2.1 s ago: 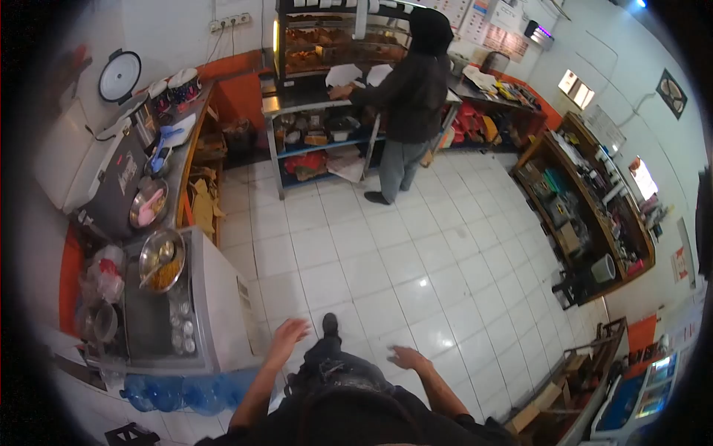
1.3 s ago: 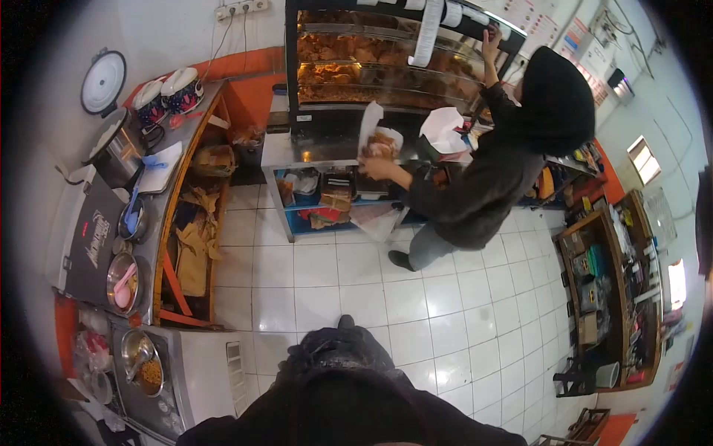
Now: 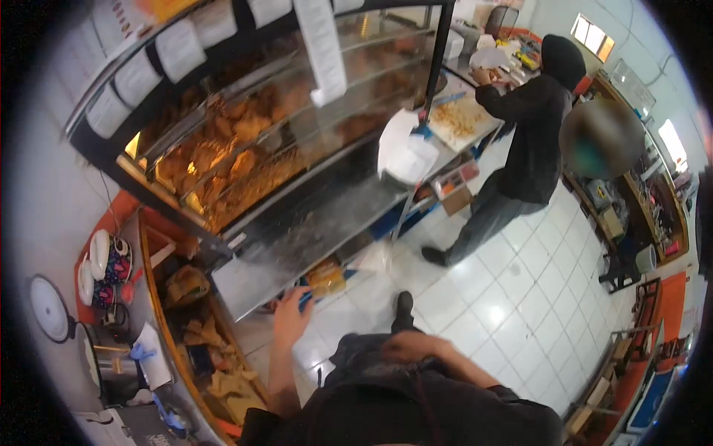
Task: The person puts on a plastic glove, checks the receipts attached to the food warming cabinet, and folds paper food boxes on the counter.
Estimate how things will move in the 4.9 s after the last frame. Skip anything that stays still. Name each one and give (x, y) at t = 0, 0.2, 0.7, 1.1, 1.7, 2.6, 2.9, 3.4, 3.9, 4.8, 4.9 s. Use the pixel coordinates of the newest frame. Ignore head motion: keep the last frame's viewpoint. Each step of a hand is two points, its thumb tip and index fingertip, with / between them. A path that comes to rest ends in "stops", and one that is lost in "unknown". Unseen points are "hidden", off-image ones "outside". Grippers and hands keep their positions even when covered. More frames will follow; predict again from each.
left hand: (315, 305)/(308, 291) (390, 315)/(386, 297) (397, 262)/(394, 255) (396, 269)/(390, 260) (346, 258)/(347, 258) (367, 259)/(369, 255) (359, 264)/(360, 263) (353, 254)/(353, 257) (356, 255)/(362, 259) (359, 222)/(358, 218) (365, 219)/(361, 215)
right hand: (384, 357)/(385, 357) (401, 322)/(398, 321) (401, 286)/(400, 285) (392, 281)/(385, 279) (386, 232)/(378, 238) (383, 236)/(387, 241) (392, 231)/(390, 234) (385, 232)/(384, 221) (376, 258)/(374, 260) (376, 232)/(366, 227) (371, 242)/(360, 237)

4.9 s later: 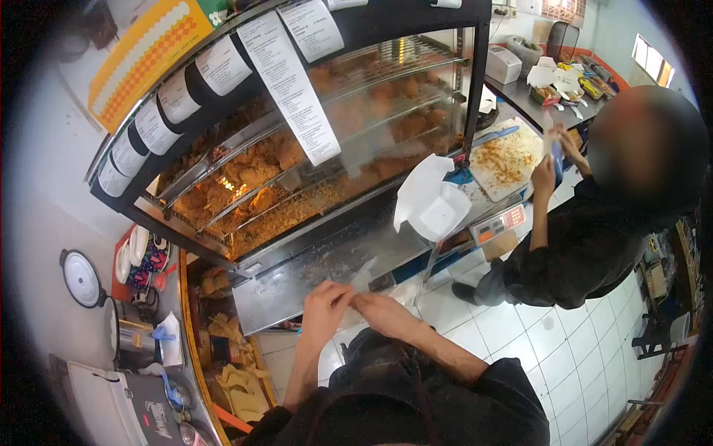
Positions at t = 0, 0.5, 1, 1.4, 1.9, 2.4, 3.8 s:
left hand: (350, 292)/(349, 285) (363, 309)/(363, 299) (373, 309)/(371, 305) (401, 336)/(401, 330) (381, 306)/(396, 304) (368, 298)/(392, 301) (360, 309)/(354, 299)
right hand: (357, 311)/(350, 302) (350, 322)/(340, 314) (400, 258)/(371, 243) (424, 243)/(386, 225) (442, 255)/(389, 230) (397, 293)/(360, 282) (348, 330)/(338, 318)

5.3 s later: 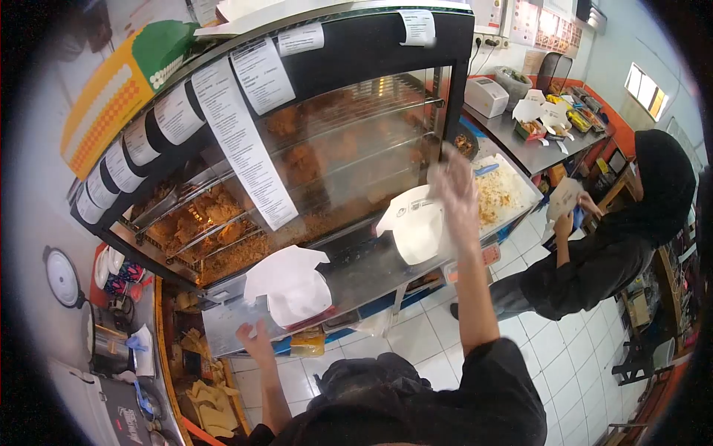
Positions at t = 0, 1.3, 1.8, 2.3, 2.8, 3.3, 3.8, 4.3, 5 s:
short printed receipt: hidden hidden hidden hidden hidden hidden hidden (427, 25) (449, 25)
left hand: (258, 322)/(247, 324) (270, 365)/(258, 367) (257, 375)/(244, 375) (189, 423)/(199, 410) (155, 433)/(156, 430) (158, 406)/(161, 404) (127, 334)/(125, 324) (438, 28)/(411, 9) (456, 30)/(435, 11)
right hand: (434, 172)/(446, 148) (439, 52)/(437, 49) (296, 254)/(294, 247) (223, 390)/(221, 381) (155, 375)/(154, 369) (153, 397)/(153, 392) (254, 361)/(256, 348) (415, 361)/(417, 350) (419, 357)/(420, 348)

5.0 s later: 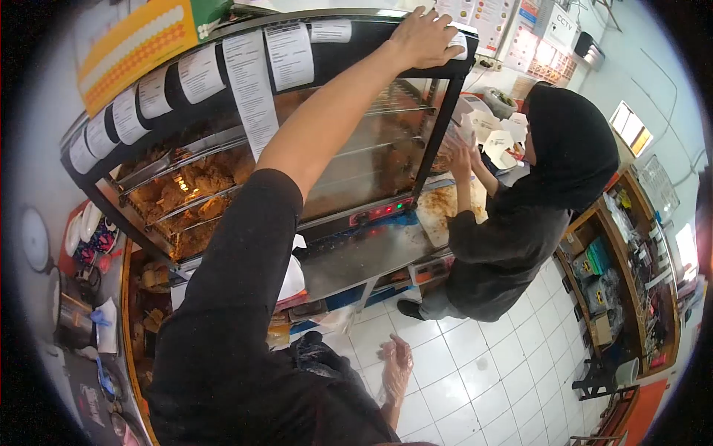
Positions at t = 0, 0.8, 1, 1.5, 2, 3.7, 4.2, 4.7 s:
short printed receipt: (457, 45) (305, 56) (316, 85) (310, 92) (286, 35) hidden hidden hidden
left hand: (462, 50)/(447, 29) (332, 50)/(309, 32) (331, 55)/(313, 44) (324, 57)/(313, 52) (295, 63)/(300, 43) unknown
right hand: (391, 343)/(391, 336) (358, 317)/(360, 310) stops

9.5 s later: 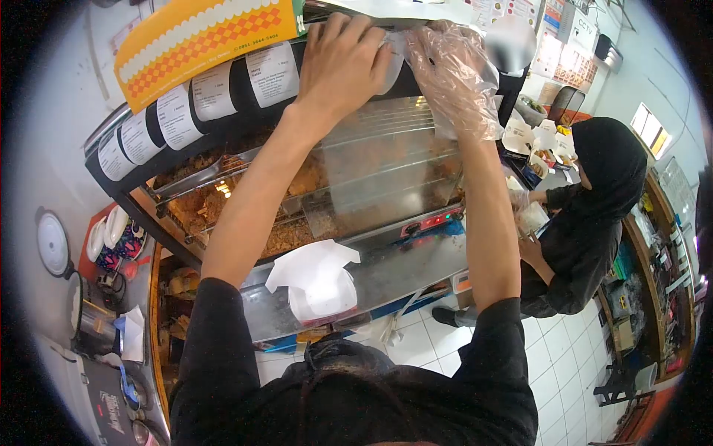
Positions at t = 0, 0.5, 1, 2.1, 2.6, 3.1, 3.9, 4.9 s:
long printed receipt: (391, 336) (391, 336) (391, 336) (401, 336) (420, 342) (450, 338) (348, 288) (350, 106)
short printed receipt: (393, 58) (395, 52) (402, 53) hidden hidden hidden (386, 80) (386, 80)
left hand: (385, 50)/(379, 35) (390, 56)/(390, 35) (402, 61)/(398, 35) (402, 345)/(397, 343) (407, 349)/(410, 350) (424, 352)/(437, 353) (359, 273)/(366, 263) (300, 66)/(309, 46)
right hand: (412, 43)/(419, 35) (420, 42)/(420, 32) (484, 160)/(483, 145) (386, 403)/(400, 407) (395, 398)/(400, 404) (453, 349)/(459, 341) (369, 303)/(368, 261) (362, 65)/(364, 45)

